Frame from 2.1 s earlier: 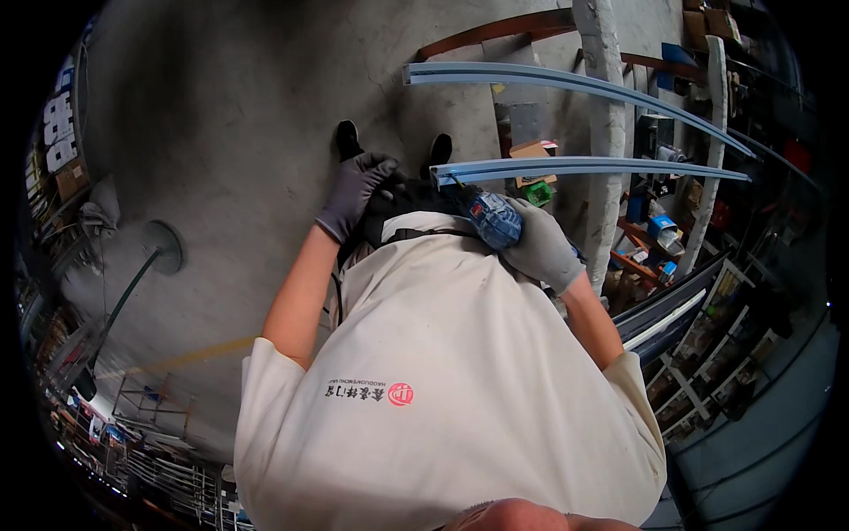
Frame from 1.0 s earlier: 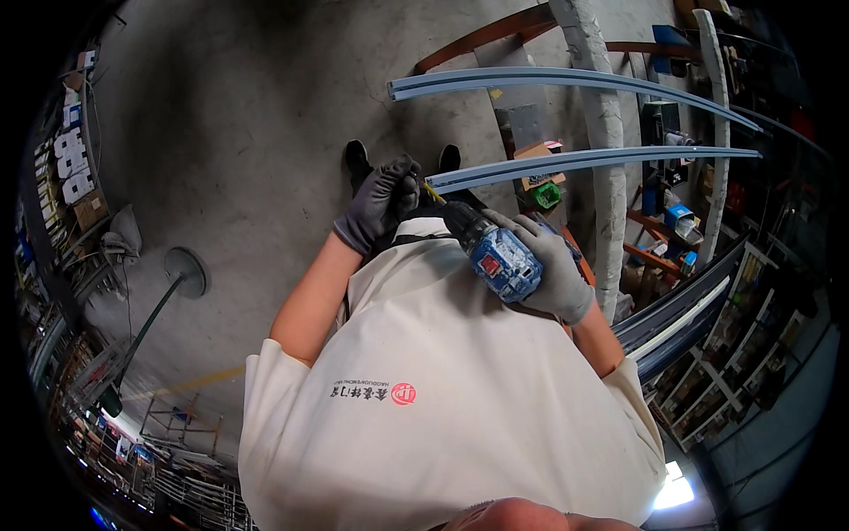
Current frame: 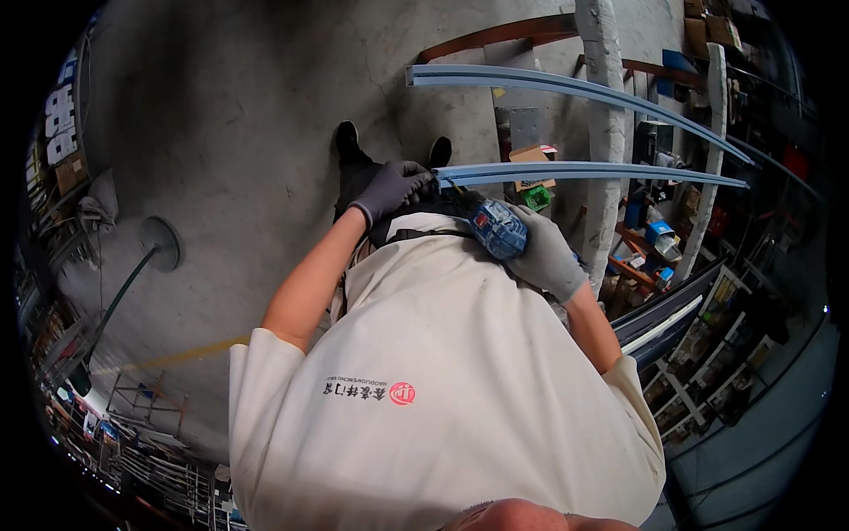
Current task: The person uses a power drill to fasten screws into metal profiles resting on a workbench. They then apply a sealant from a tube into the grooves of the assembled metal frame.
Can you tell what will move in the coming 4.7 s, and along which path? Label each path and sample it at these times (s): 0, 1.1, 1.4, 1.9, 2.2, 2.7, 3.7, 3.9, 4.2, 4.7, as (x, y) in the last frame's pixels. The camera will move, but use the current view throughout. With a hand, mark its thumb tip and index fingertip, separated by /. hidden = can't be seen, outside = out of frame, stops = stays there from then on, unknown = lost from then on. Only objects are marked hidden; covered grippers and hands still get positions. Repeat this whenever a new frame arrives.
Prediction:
blue cordless drill: (495, 226) (516, 224) (545, 225) (561, 214) (551, 187) (526, 154) (533, 142) (528, 120) (502, 101) (489, 85)
long blue-grey metal profile: (597, 170) (606, 147) stops
long blue-grey metal profile: (590, 90) (590, 90) (590, 90) (590, 90) (604, 98) (610, 94) (624, 70) (623, 59) (606, 68) (594, 74)
left hand: (428, 175)/(430, 181) (393, 141)/(411, 141) (433, 151)/(442, 140) (445, 125)/(455, 116) (433, 77)/(443, 82) (414, 47)/(422, 68) (419, 63)/(423, 79) (383, 77)/(395, 96) (391, 80)/(402, 85) (397, 87)/(409, 87)
right hand: (499, 250)/(498, 208) (516, 246)/(517, 199) (541, 254)/(544, 193) (556, 237)/(557, 179) (545, 223)/(549, 139) (527, 190)/(524, 101) (534, 171)/(523, 93) (528, 150)/(520, 84) (509, 122)/(499, 82) (497, 106)/(483, 72)

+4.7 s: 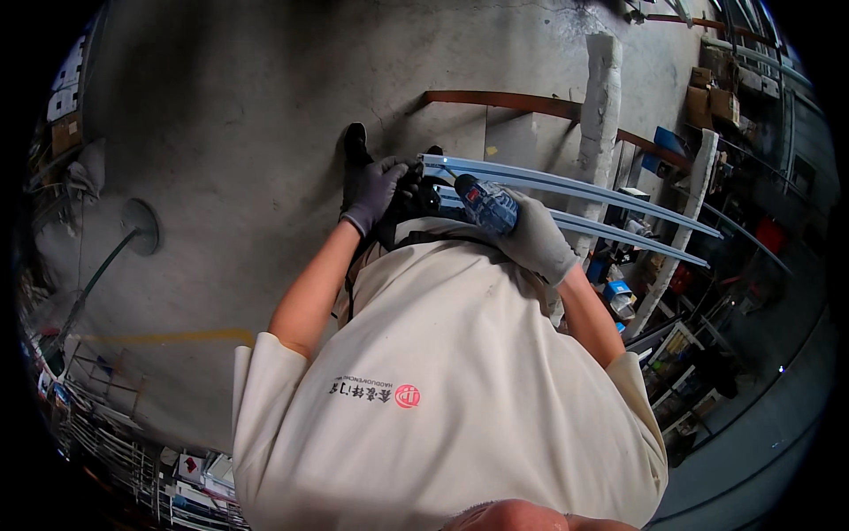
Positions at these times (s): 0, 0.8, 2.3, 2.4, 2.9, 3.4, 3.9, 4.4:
blue cordless drill: (488, 204) (507, 235) (485, 211) (482, 208) (473, 200) (501, 255) (502, 258) (482, 213)
left hand: (405, 165)/(415, 166) (399, 172)/(415, 181) (358, 173)/(369, 168) (363, 174)/(372, 169) (379, 171)/(385, 169) (393, 164)/(404, 169) (406, 166)/(416, 176) (401, 172)/(407, 171)
right hand: (490, 226)/(486, 190) (506, 263)/(501, 212) (489, 231)/(486, 192) (486, 227)/(484, 190) (480, 223)/(479, 187) (500, 277)/(489, 215) (505, 285)/(495, 217) (486, 232)/(481, 194)

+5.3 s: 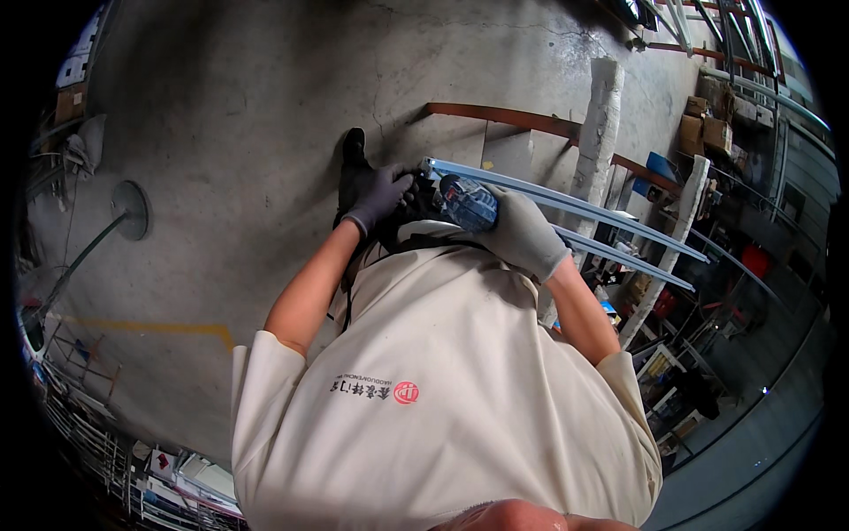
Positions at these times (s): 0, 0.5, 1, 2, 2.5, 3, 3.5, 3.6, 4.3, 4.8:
blue cordless drill: (468, 203) (495, 214) (489, 209) (492, 348) (459, 410) (472, 384) (508, 359) (497, 359) (590, 386) (658, 171)
long blue-grey metal profile: (574, 204) (577, 205) (577, 203) (576, 250) stops
left hand: (411, 178)/(419, 172) (406, 176)/(413, 173) (407, 174)/(415, 173) (448, 252)/(452, 240) (497, 267)/(493, 257) (434, 241)/(432, 228) (337, 236)/(332, 225) (326, 233)/(322, 223) (236, 142)/(234, 140) (229, 55)/(227, 59)
right hand: (476, 224)/(476, 195) (497, 235)/(496, 204) (492, 227)/(490, 201) (480, 356)/(503, 339) (452, 410)/(457, 407) (463, 387)/(480, 381) (495, 368)/(514, 356) (484, 364)/(500, 353) (567, 387)/(589, 367) (652, 151)/(651, 149)

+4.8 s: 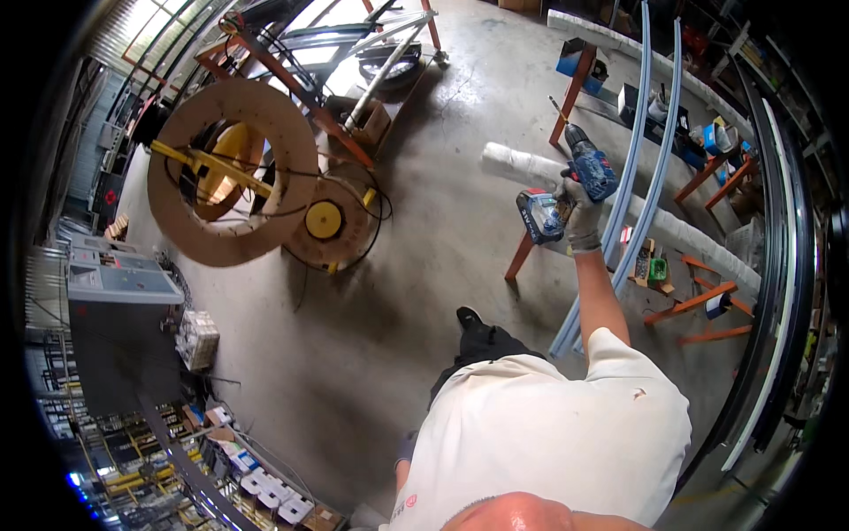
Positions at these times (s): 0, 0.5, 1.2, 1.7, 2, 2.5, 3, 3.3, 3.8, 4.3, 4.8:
blue cordless drill: (584, 173) (550, 143) (555, 157) (566, 51) (573, 10) (579, 14) outside outside outside outside outside
left hand: (416, 431)/(417, 432) (365, 315)/(365, 316) (381, 151)/(380, 153) (426, 77)/(426, 81) (459, 47)/(458, 50) (462, 17)/(456, 18) outside outside outside outside outside
right hand: (567, 180)/(564, 175) (538, 146)/(542, 144) (545, 157)/(548, 166) (550, 46)/(552, 51) (563, 7)/(564, 10) (572, 11)/(578, 14) outside outside outside outside outside

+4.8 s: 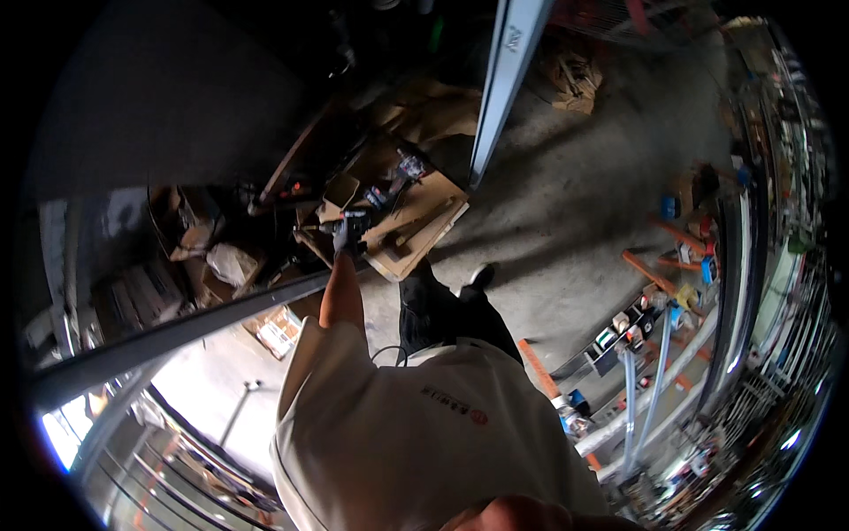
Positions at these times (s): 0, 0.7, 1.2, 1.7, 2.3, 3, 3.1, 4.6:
blue cordless drill: (353, 226) (440, 228) hidden hidden hidden hidden hidden hidden
long blue-grey metal profile: (630, 398) (630, 398) (630, 398) (634, 405) (627, 413) (644, 436) (645, 437) (637, 409)
small sealant tube: hidden hidden hidden hidden (573, 405) (644, 416) (647, 413) (640, 381)
left hand: (345, 214)/(352, 220) (457, 232)/(450, 233) (623, 306)/(613, 292) (629, 321)/(621, 311) (622, 307)/(615, 301) (657, 382)/(660, 380) (658, 385)/(660, 383) (628, 301)/(621, 302)
right hand: (530, 379)/(529, 383) (502, 365)/(499, 363) (538, 402)/(532, 400) (568, 414)/(567, 417) (567, 412)/(566, 411) (642, 416)/(644, 416) (646, 414)/(647, 414) (639, 380)/(646, 375)

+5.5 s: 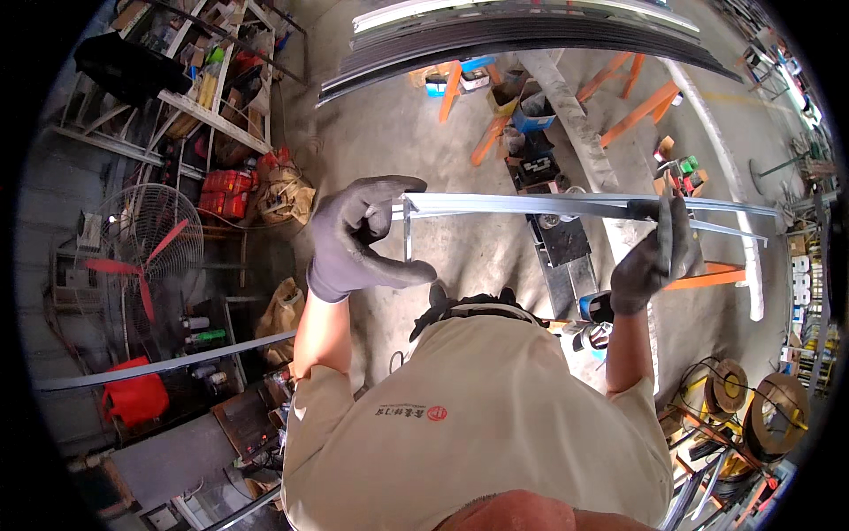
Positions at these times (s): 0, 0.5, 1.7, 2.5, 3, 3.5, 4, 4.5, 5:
long blue-grey metal profile: (590, 199) (590, 199) (590, 199) (590, 199) (579, 197) (589, 211) (603, 207) (561, 227) (545, 258)
long blue-grey metal profile: (577, 207) (583, 207) (581, 238) (597, 257) (610, 255) stops
small sealant tube: (667, 236) (604, 221) (607, 202) (538, 271) (536, 270) (529, 227) (532, 256) (524, 282) (495, 319)
left hand: (430, 274)/(406, 186) (453, 277)/(415, 186) (455, 320)/(458, 209) (434, 277)/(436, 269) (379, 196)/(384, 208) (396, 222)/(390, 201) (415, 231)/(410, 215) (421, 265)/(412, 235) (450, 307)/(437, 267)
right hand: (651, 238)/(651, 200) (571, 188)/(588, 150) (570, 185)/(576, 151) (529, 270)/(527, 254) (526, 268)/(523, 250) (512, 224)/(511, 203) (522, 254)/(519, 232) (519, 284)/(506, 258) (489, 308)/(484, 310)

